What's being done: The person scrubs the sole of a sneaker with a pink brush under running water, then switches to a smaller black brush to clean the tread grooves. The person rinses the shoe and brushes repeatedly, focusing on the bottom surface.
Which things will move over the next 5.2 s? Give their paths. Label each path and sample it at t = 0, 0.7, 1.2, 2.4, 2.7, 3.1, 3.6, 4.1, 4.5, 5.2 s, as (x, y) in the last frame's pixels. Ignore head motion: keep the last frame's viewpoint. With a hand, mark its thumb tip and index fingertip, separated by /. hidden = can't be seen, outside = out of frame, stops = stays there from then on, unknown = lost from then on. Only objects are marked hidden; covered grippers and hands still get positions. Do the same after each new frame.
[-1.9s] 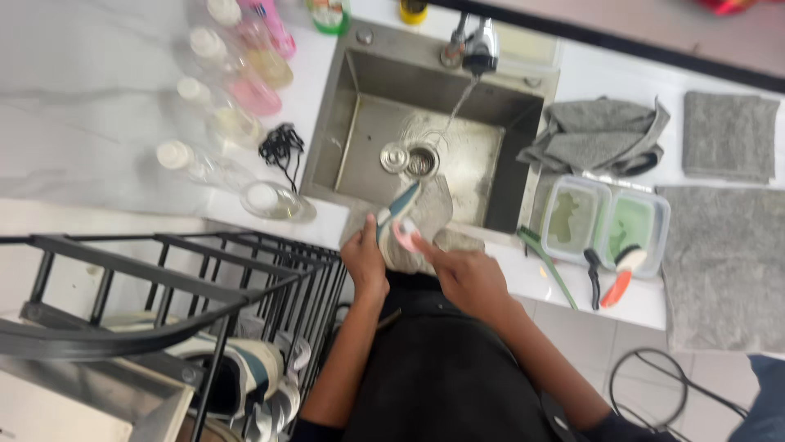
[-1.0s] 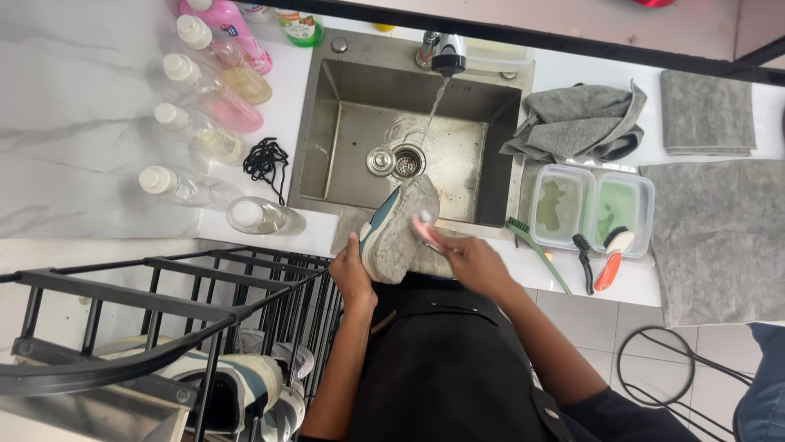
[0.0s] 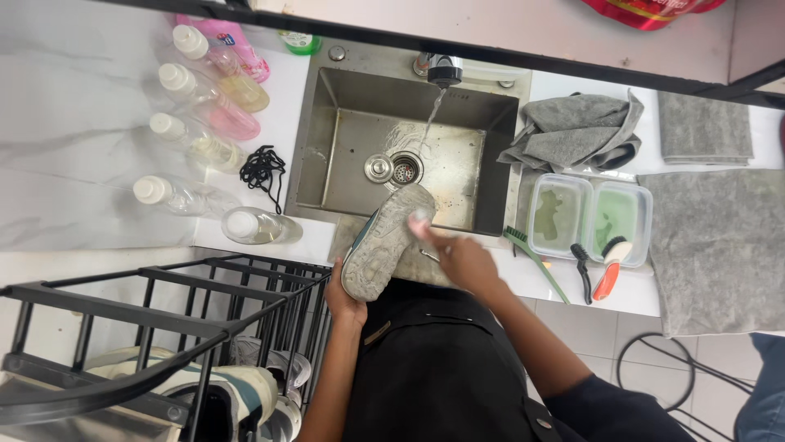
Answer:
white and teal sneaker: (385, 242) (384, 240) (383, 242) (418, 178) (421, 155) (417, 138) (420, 142) (421, 146) (419, 148) (414, 139)
pink long-handled brush: (442, 247) (446, 246) (445, 243) (480, 218) (489, 215) (487, 219) (485, 219) stops
left hand: (342, 262)/(352, 265) (339, 260)/(348, 263) (339, 262)/(347, 266) (408, 165)/(402, 166) (427, 141)/(412, 139) (421, 125)/(406, 113) (411, 115)/(402, 110) (407, 111)/(402, 114) (405, 115)/(399, 119) (392, 96)/(392, 104)
right hand: (435, 260)/(418, 247) (440, 248)/(429, 231) (438, 243)/(437, 223) (479, 223)/(472, 195) (486, 222)/(482, 194) (484, 224)/(480, 198) (480, 226)/(477, 199) stops

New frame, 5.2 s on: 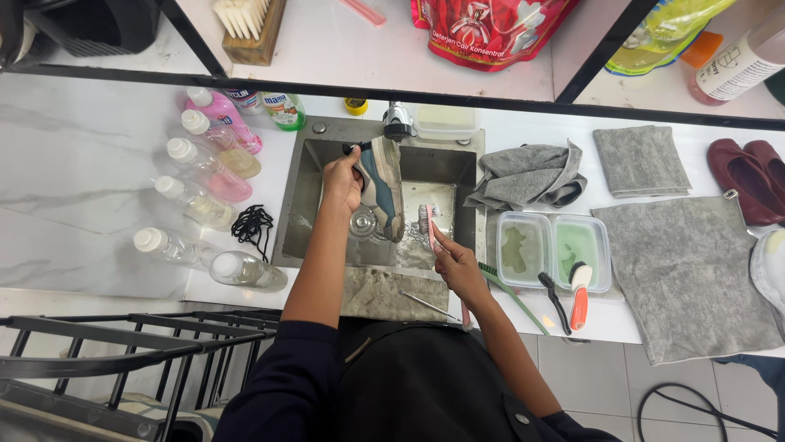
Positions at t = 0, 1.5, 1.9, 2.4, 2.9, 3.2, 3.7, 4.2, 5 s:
white and teal sneaker: (381, 187) (370, 154) (353, 156) (362, 200) (377, 221) stops
pink long-handled brush: (442, 250) (443, 252) (443, 252) (449, 249) (428, 219) (412, 196) (408, 184) (411, 198) (418, 197)
left hand: (359, 153)/(361, 160) (324, 142)/(333, 141) (291, 158)/(299, 152) (311, 179)/(322, 177) (341, 196)/(349, 196) (338, 198)/(347, 199) (337, 201)/(346, 205) stops
right hand: (438, 255)/(432, 232) (439, 257)/(433, 234) (440, 257)/(434, 234) (446, 252)/(441, 229) (424, 222)/(422, 202) (408, 199)/(406, 178) (404, 181)/(404, 161) (408, 201)/(405, 181) (412, 200)/(410, 180)

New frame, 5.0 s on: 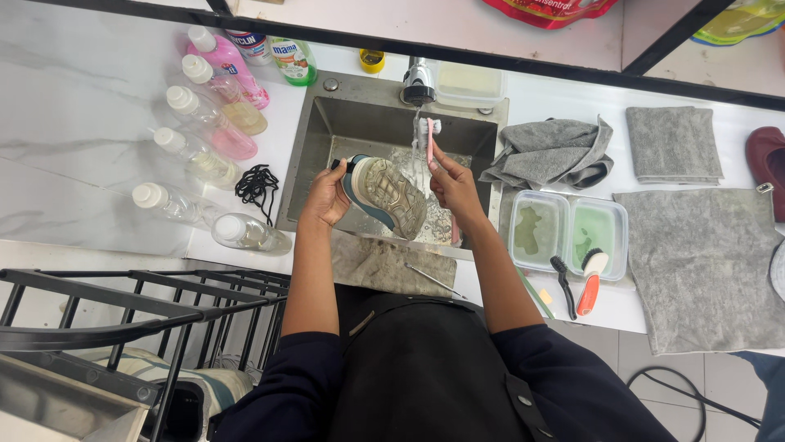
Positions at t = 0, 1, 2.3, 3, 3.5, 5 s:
white and teal sneaker: (386, 195) (376, 194) (393, 188) stops
pink long-handled brush: (438, 168) (448, 202) (460, 235) (537, 243) (526, 218) (427, 224)
left hand: (345, 169)/(354, 172) (336, 162)/(348, 165) (381, 129)/(377, 141) (391, 122)/(378, 132) (385, 121)/(377, 135) (384, 127)/(376, 144)
right hand: (431, 171)/(430, 148) (445, 206)/(441, 181) (456, 240)/(450, 217) (534, 251)/(538, 230) (520, 228)/(523, 206) (431, 240)/(422, 208)

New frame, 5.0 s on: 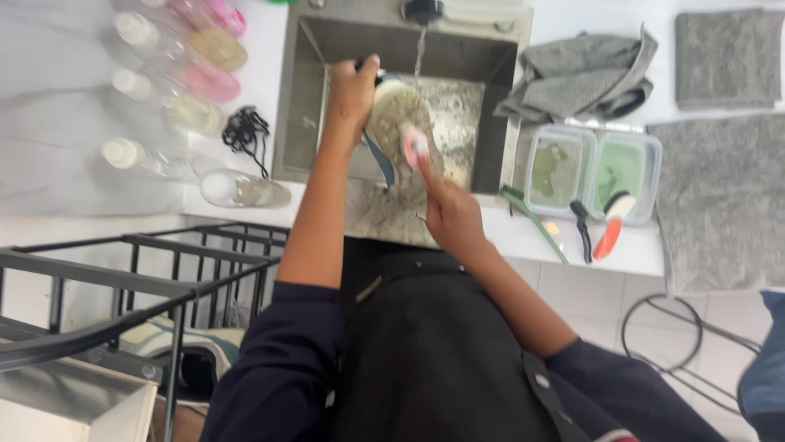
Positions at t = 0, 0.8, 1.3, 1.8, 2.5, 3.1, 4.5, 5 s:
white and teal sneaker: (397, 138) (396, 138) (397, 142) (397, 144) (404, 147) (410, 153) (403, 150) (402, 152)
pink long-handled brush: (430, 182) (428, 162) (428, 167) (423, 168) (445, 162) (455, 148) (440, 174) (441, 181)
left hand: (376, 64)/(368, 86) (381, 66)/(378, 90) (385, 68)/(374, 92) (385, 73)/(375, 99) (391, 73)/(392, 86) (396, 84)/(395, 112) (384, 85)/(384, 117) (373, 81)/(376, 106)
right hand: (435, 199)/(424, 164) (431, 181)/(421, 147) (433, 189)/(423, 152) (431, 190)/(413, 148) (444, 181)/(442, 144) (451, 172)/(454, 124) (437, 197)/(442, 156) (438, 202)/(441, 158)

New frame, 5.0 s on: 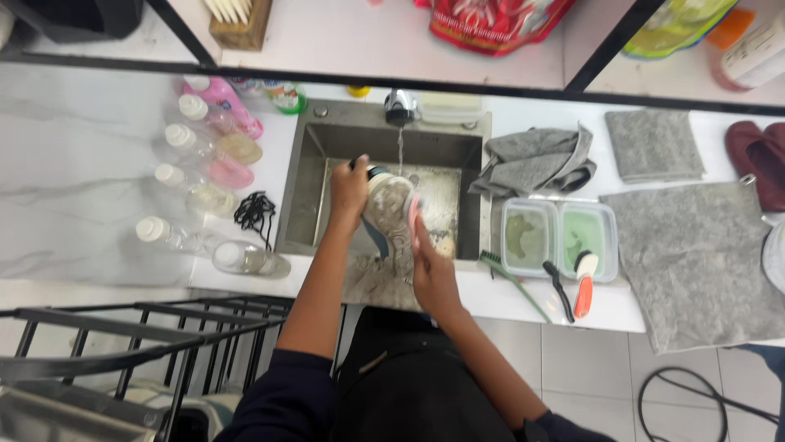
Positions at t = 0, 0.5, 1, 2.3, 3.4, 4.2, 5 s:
white and teal sneaker: (389, 221) (377, 222) (382, 253) (381, 282) (376, 283) (394, 280) (388, 280)
pink long-handled brush: (421, 242) (417, 257) (421, 249) (441, 255) (438, 216) (420, 188) (412, 237)
left hand: (364, 167)/(367, 186) (339, 200)/(353, 198) (350, 198)/(375, 196) (350, 222)/(373, 223) (354, 216)/(380, 224) (375, 211)/(392, 221) (365, 218)/(387, 223)
right hand: (419, 259)/(419, 223) (414, 265)/(407, 234) (420, 259)/(395, 242) (418, 260)/(433, 270) (413, 222)/(428, 237) (393, 195)/(412, 209) (384, 251)/(405, 257)

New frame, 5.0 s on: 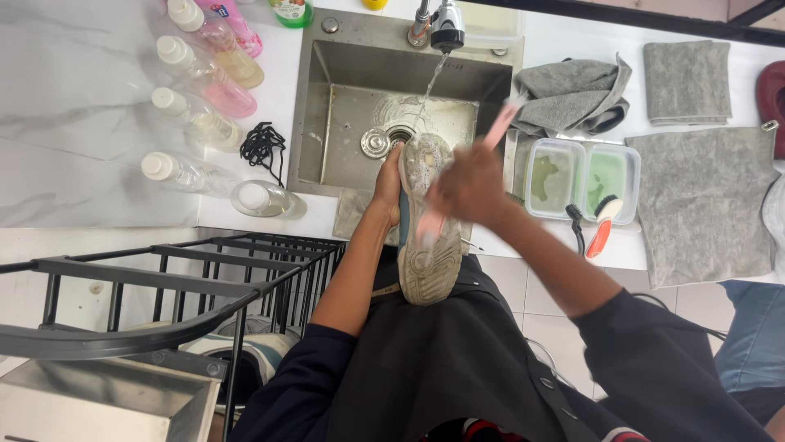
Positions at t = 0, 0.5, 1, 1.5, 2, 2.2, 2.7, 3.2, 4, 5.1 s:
white and teal sneaker: (429, 219) (418, 214) (416, 211) (411, 209) (400, 206) (399, 207) (401, 199) (414, 196) stops
pink long-handled brush: (464, 174) (492, 196) (503, 208) (498, 193) (501, 195) (489, 204) (473, 204) (466, 198) (467, 221) (487, 217)
left hand: (406, 151)/(428, 157) (387, 151)/(409, 155) (380, 152)/(403, 155) (375, 149)/(398, 152) (352, 157)/(376, 156) (349, 161)/(370, 158) (355, 152)/(380, 153) (378, 144)/(402, 148) (381, 148)/(404, 156) (382, 147)/(403, 147)
right hand: (434, 189)/(453, 196) (471, 192)/(481, 209) (483, 205)/(489, 221) (477, 192)/(487, 208) (481, 197)/(489, 216) (467, 205)/(477, 219) (450, 206)/(458, 223) (440, 206)/(455, 219) (438, 225)/(452, 239) (463, 218)/(470, 235)

